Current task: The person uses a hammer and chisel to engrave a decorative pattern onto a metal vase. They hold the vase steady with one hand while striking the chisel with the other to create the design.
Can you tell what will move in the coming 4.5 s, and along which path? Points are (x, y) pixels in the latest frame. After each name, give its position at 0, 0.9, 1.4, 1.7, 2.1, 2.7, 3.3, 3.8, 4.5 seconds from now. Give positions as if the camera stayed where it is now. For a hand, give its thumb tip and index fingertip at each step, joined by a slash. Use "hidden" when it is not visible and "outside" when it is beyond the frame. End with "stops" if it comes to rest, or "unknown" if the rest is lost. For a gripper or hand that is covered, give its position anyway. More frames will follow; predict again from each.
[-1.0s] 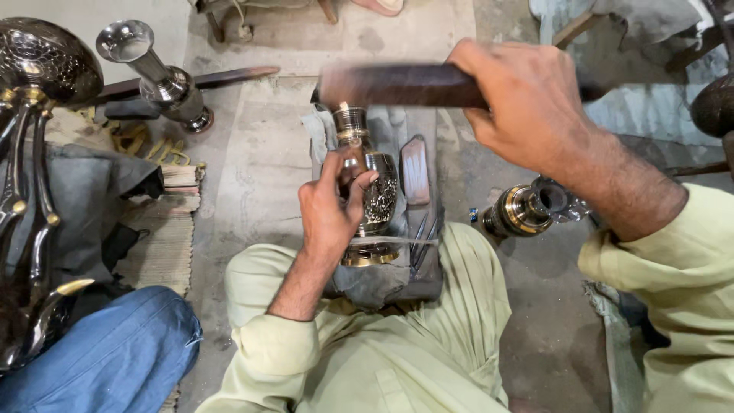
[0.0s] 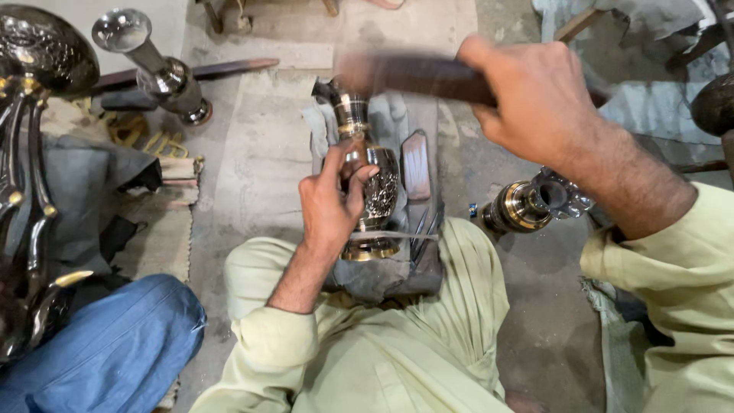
dark wooden mallet stick: (470, 80) (478, 89) (498, 97) (502, 98) (508, 99) (468, 119) (459, 95) (465, 83) (473, 80)
right hand: (477, 101)/(471, 69) (482, 109)/(474, 76) (482, 107)/(479, 78) (489, 109)/(476, 83) (493, 118)/(480, 90) (459, 149)/(477, 126) (454, 107)/(450, 88) (463, 101)/(459, 79) (475, 93)/(472, 70)

